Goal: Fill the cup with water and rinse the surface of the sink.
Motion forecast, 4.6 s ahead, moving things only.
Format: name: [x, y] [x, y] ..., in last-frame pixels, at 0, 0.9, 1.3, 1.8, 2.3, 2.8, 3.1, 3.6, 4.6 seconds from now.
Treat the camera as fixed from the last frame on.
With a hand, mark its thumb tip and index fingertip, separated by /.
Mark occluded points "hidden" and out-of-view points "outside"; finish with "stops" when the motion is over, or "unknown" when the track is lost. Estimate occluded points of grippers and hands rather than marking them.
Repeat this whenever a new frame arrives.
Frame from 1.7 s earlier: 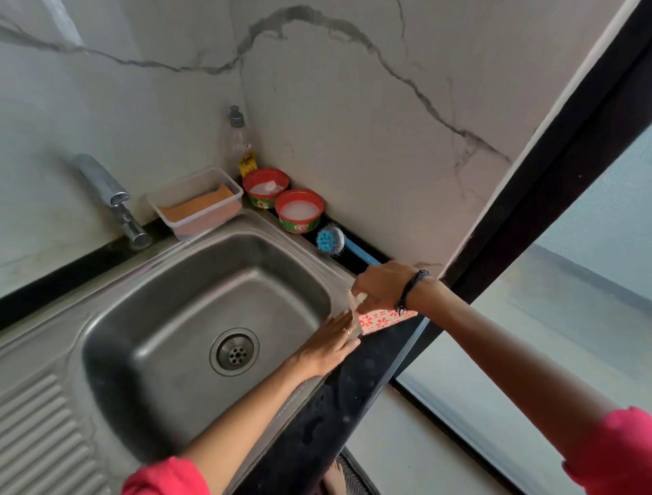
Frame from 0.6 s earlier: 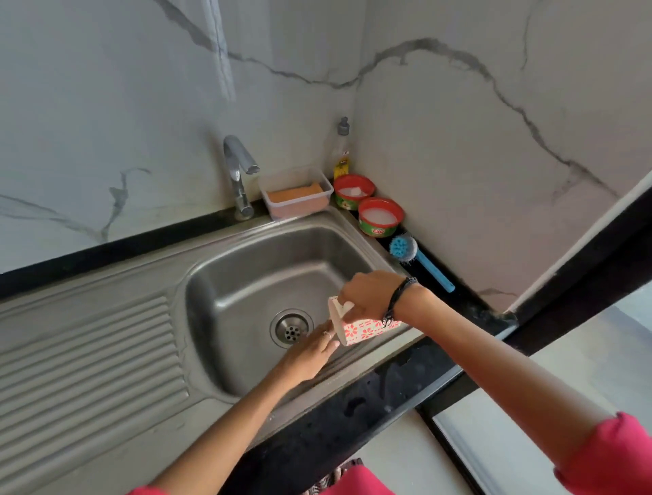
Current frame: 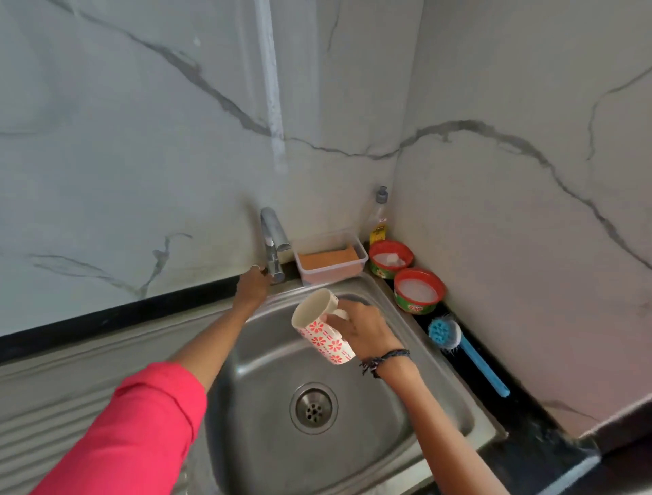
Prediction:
white mug with red flowers: [323, 327] [293, 286] [290, 298] [299, 301] [296, 304] [296, 304] [295, 304] [295, 308] [290, 305]
right hand: [324, 313]/[329, 309] [295, 300]/[299, 311] [296, 309]/[299, 324] [304, 312]/[309, 326] [302, 317]/[308, 329] [301, 317]/[307, 330] [300, 317]/[306, 330] [301, 320]/[307, 331] [295, 319]/[302, 332]

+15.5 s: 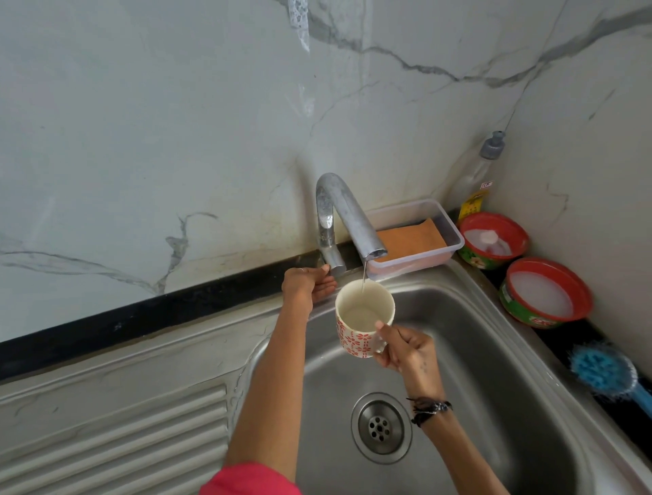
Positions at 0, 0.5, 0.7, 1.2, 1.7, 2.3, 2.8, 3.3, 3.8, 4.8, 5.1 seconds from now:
white mug with red flowers: [364, 317] [363, 323] [364, 324] [365, 326] [365, 328] [365, 315] [374, 316] [444, 366] outside outside outside
left hand: [330, 271]/[330, 276] [331, 270]/[330, 275] [331, 270]/[329, 274] [330, 269]/[329, 273] [330, 269]/[330, 273] [333, 273]/[321, 282] [332, 246]/[331, 257] [357, 324]/[363, 347] outside outside outside
right hand: [372, 323]/[388, 360] [374, 331]/[384, 362] [376, 332]/[387, 363] [371, 329]/[392, 366] [371, 331]/[393, 363] [371, 318]/[395, 350] [383, 319]/[408, 350] [455, 350]/[487, 397] outside outside outside

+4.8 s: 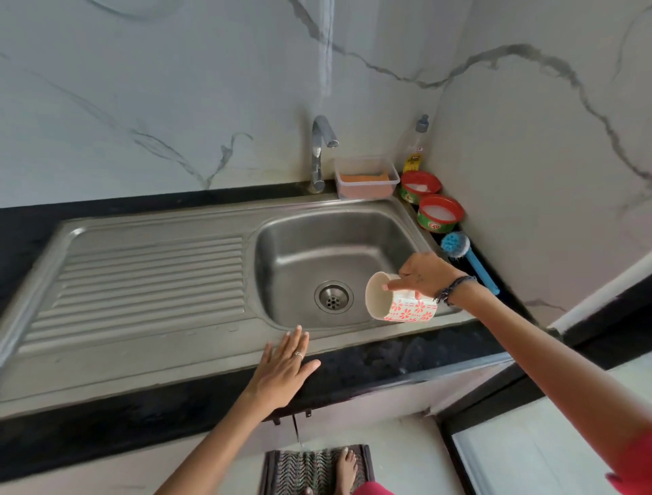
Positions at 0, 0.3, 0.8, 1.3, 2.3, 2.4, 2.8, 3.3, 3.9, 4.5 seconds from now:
white mug with red flowers: [400, 300] [372, 316] [360, 279] [317, 287] [324, 232] [335, 233] [333, 261] [360, 267] [393, 262] [327, 239]
left hand: [319, 363]/[313, 336] [321, 352]/[308, 325] [292, 332]/[303, 316] [271, 291]/[270, 284] unknown
right hand: [381, 281]/[411, 289] [348, 305]/[373, 302] [350, 263]/[366, 270] [292, 277]/[295, 267] [319, 218]/[325, 222] [331, 222]/[337, 228] [331, 244]/[339, 248] [367, 260]/[367, 265] [377, 282]/[371, 276] [335, 234]/[344, 238]

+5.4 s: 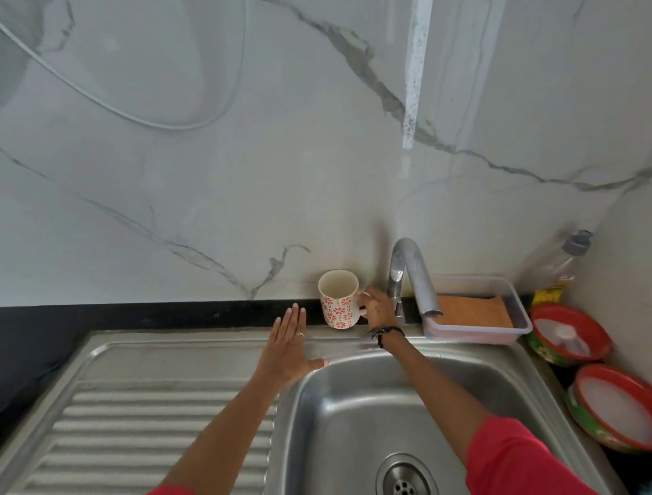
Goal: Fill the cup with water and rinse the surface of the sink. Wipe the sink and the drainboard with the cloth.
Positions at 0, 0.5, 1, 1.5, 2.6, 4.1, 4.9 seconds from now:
orange cloth: [474, 311] [474, 311] [474, 311] [474, 311] [447, 309] [119, 374] [104, 350]
left hand: [329, 356]/[297, 303] [335, 363]/[309, 310] [294, 425]/[284, 374] [311, 475]/[301, 409] [459, 380]/[458, 315] [100, 416]/[76, 384] [111, 422]/[72, 380]
right hand: [357, 297]/[361, 303] [364, 293]/[366, 293] [319, 358]/[324, 335] [349, 437]/[344, 392] [459, 319]/[444, 300] [101, 348]/[90, 346] [123, 356]/[97, 344]

